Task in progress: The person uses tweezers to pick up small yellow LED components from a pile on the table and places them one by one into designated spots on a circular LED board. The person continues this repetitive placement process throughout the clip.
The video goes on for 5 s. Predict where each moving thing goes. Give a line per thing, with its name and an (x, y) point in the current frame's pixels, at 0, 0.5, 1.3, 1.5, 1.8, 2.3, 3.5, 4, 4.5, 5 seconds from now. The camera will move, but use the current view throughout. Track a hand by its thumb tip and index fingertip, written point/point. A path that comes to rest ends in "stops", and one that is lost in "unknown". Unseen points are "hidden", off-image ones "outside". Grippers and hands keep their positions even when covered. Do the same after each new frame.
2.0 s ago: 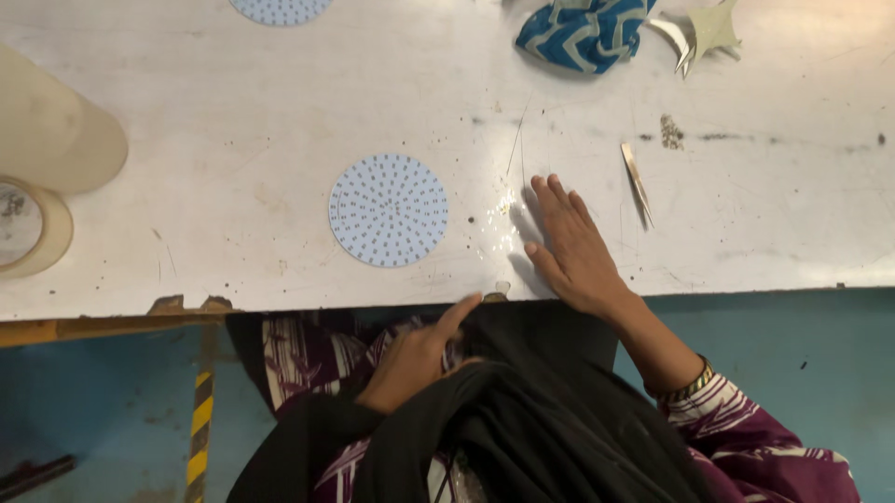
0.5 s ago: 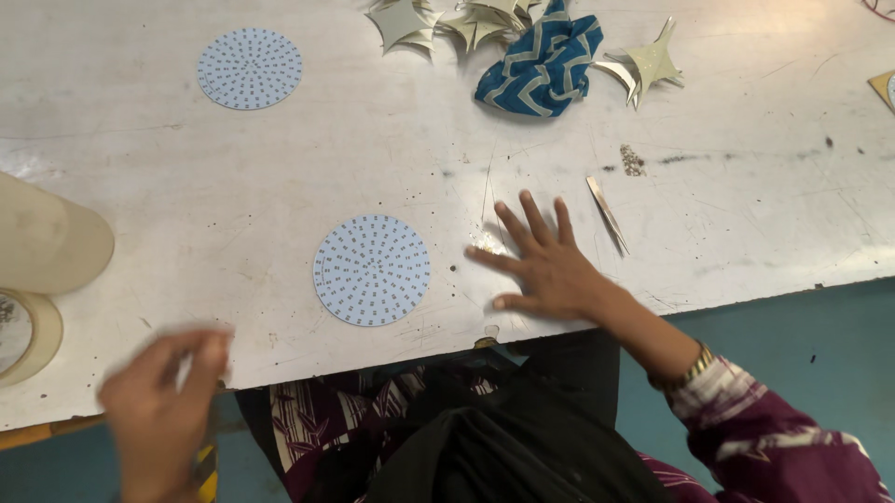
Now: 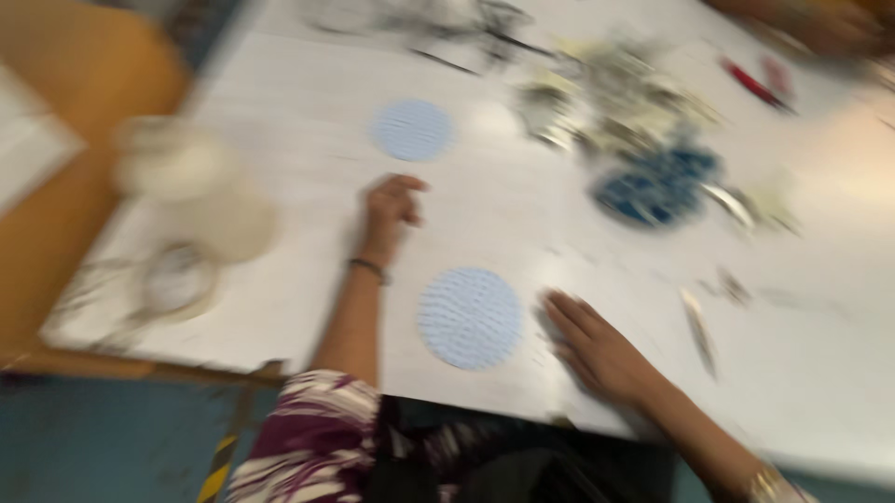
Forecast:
left hand: (406, 186)/(419, 184) (374, 172)/(405, 177) (378, 162)/(420, 185) (381, 163)/(419, 184) (383, 167)/(418, 183) (384, 173)/(422, 190) (385, 178)/(417, 195) (391, 183)/(413, 187) (394, 184)/(418, 187) (398, 191)/(421, 195)
right hand: (564, 349)/(556, 309) (607, 356)/(569, 337) (605, 294)/(599, 289) (611, 290)/(599, 286) (615, 288)/(604, 282) (607, 277)/(576, 264) (636, 348)/(610, 333) (616, 313)/(610, 305) (624, 308)/(617, 304) (614, 345)/(618, 327)

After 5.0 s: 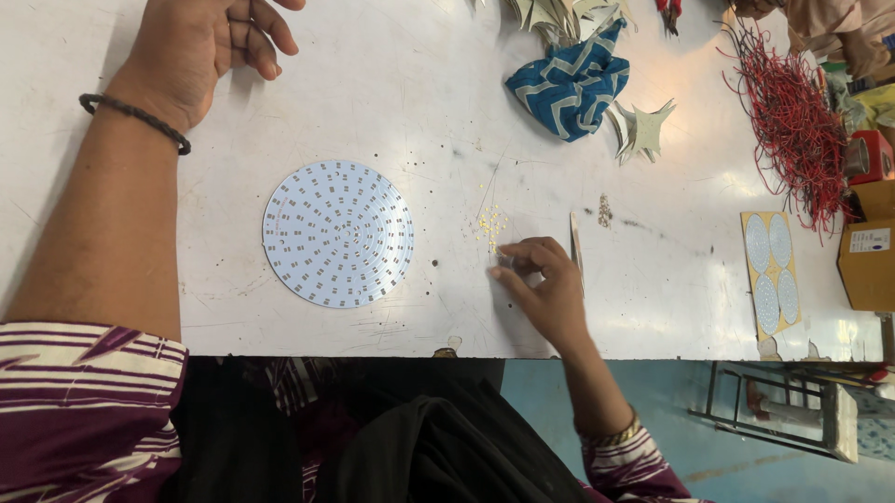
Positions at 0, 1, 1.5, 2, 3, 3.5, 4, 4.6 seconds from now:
metal tweezers: (576, 247) (576, 247) (579, 240) (587, 256) (615, 326) (547, 218) (522, 203) (541, 253)
left hand: outside/(284, 1) outside outside (80, 130)/(96, 104) (374, 52)/(368, 68) (386, 70)/(384, 104) (396, 101)/(388, 119) (375, 119)/(383, 124)
right hand: (495, 271)/(502, 253) (509, 240)/(514, 240) (584, 232)/(597, 222) (584, 266)/(585, 259) (604, 310)/(602, 332) (532, 210)/(500, 206) (501, 201)/(463, 207) (542, 245)/(514, 229)

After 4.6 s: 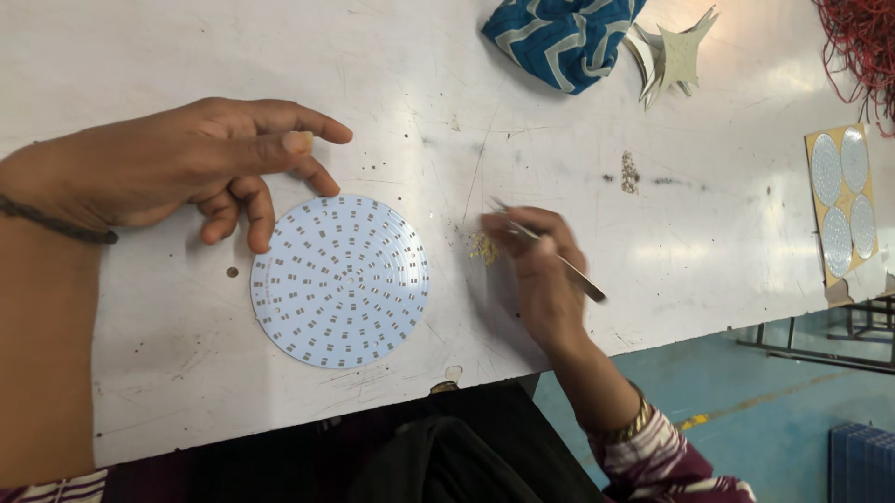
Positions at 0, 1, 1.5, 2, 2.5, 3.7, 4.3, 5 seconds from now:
metal tweezers: (548, 250) (576, 282) (518, 373) (516, 367) (514, 362) (467, 357) (451, 357) (499, 301)
round pale blue LED board: (340, 281) (340, 281) (340, 281) (343, 295) (342, 300) (338, 306) (337, 319) (339, 313)
small yellow LED chip: hidden hidden (445, 299) (445, 299) (445, 299) (380, 322) (360, 324) (359, 320)
left hand: (319, 144)/(339, 127) (323, 163)/(338, 139) (370, 165)/(379, 141) (339, 189)/(359, 161) (329, 190)/(349, 163) (334, 188)/(349, 155) (342, 205)/(361, 171) (344, 203)/(360, 178)
right hand: (549, 241)/(515, 223) (587, 283)/(541, 263) (489, 369)/(494, 351) (485, 347)/(500, 350) (487, 336)/(499, 336) (437, 345)/(446, 339) (418, 348)/(427, 338) (470, 287)/(480, 280)

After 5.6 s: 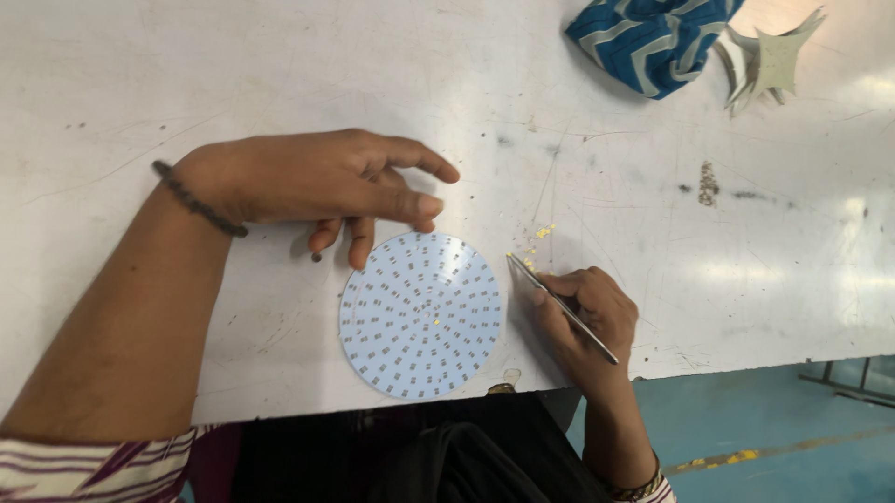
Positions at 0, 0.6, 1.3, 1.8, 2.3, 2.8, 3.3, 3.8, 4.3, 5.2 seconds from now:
metal tweezers: (564, 309) (519, 368) (592, 360) (587, 362) (524, 369) (521, 375) (577, 346) (551, 358) (526, 343) (570, 321)
small yellow LED chip: (509, 256) (445, 326) (433, 330) stops
small yellow LED chip: hidden hidden (535, 307) (534, 310) (448, 336) (440, 339) stops
small yellow LED chip: hidden hidden hidden hidden hidden hidden (530, 288) (473, 326) (444, 320) (444, 325)
left hand: (443, 211)/(441, 172) (432, 211)/(446, 170) (467, 202)/(466, 160) (479, 207)/(477, 166) (417, 219)/(431, 173) (433, 221)/(446, 172) (512, 216)/(488, 168) (427, 220)/(436, 172) (422, 217)/(435, 171) (431, 214)/(432, 169)
right hand: (539, 291)/(548, 284) (488, 360)/(494, 344) (564, 343)/(576, 342) (558, 342)/(570, 341) (489, 364)/(501, 351) (496, 363)/(508, 354) (550, 327)/(558, 325) (519, 347)/(526, 340) (496, 342)/(504, 329) (543, 305)/(550, 301)

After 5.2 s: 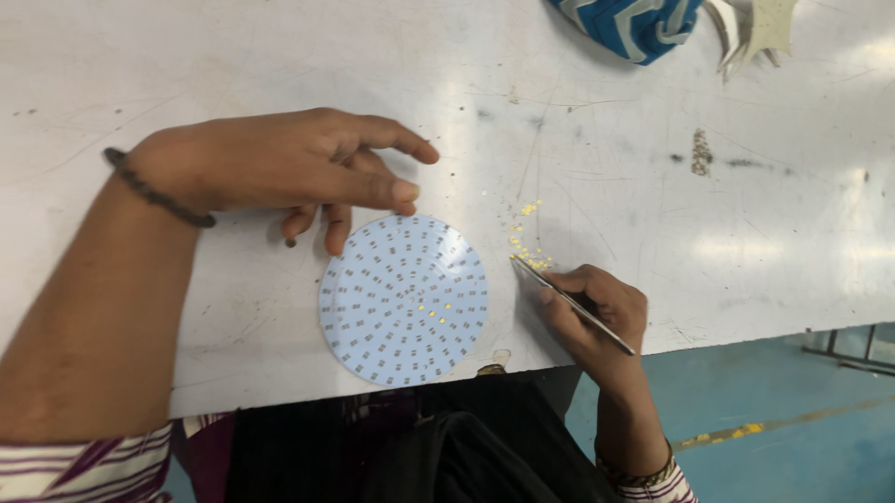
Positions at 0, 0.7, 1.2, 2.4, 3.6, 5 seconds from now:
metal tweezers: (573, 305) (520, 330) (574, 301) (539, 331) (578, 292) (556, 317)
small yellow LED chip: (513, 257) (429, 321) stops
small yellow LED chip: hidden hidden (515, 249) (452, 315) stops
left hand: (421, 201)/(423, 151) (416, 219)/(424, 167) (428, 214)/(428, 163) (405, 211)/(427, 162) (433, 215)/(427, 168) (411, 213)/(422, 160)
right hand: (545, 290)/(552, 285) (489, 339)/(491, 322) (549, 286)/(552, 279) (510, 335)/(512, 319) (548, 280)/(553, 271) (527, 319)/(529, 307)

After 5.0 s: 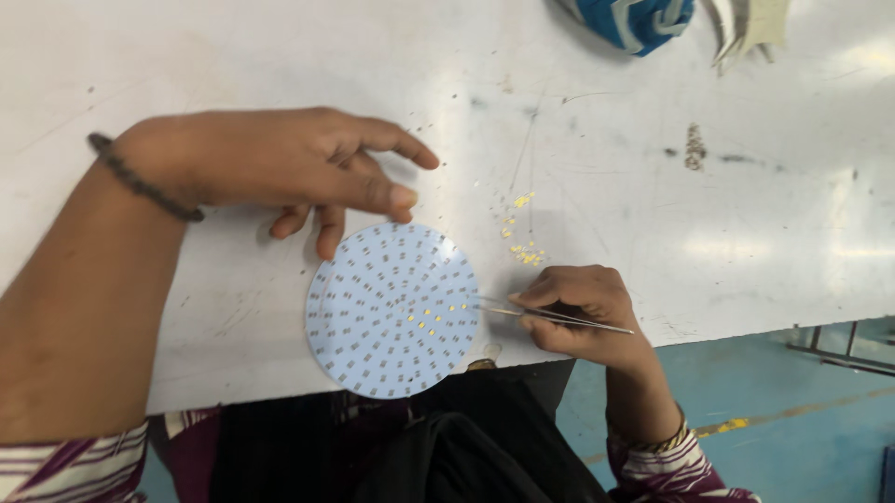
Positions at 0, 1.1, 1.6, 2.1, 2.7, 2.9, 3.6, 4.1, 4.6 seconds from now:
metal tweezers: (558, 316) (572, 314) (576, 309) (566, 324) (584, 304) (582, 302) (566, 344) (551, 347) (599, 308)
small yellow LED chip: hidden (504, 274) (506, 273) (483, 308) stops
small yellow LED chip: hidden hidden hidden hidden (511, 261) (511, 261) (486, 322) (472, 323) (472, 323)
right hand: (528, 317)/(530, 305) (541, 307)/(554, 298) (546, 303)/(554, 294) (532, 330)/(535, 317) (551, 295)/(560, 288) (552, 294)/(560, 286) (531, 338)/(542, 333) (525, 344)/(536, 333) (569, 297)/(576, 289)

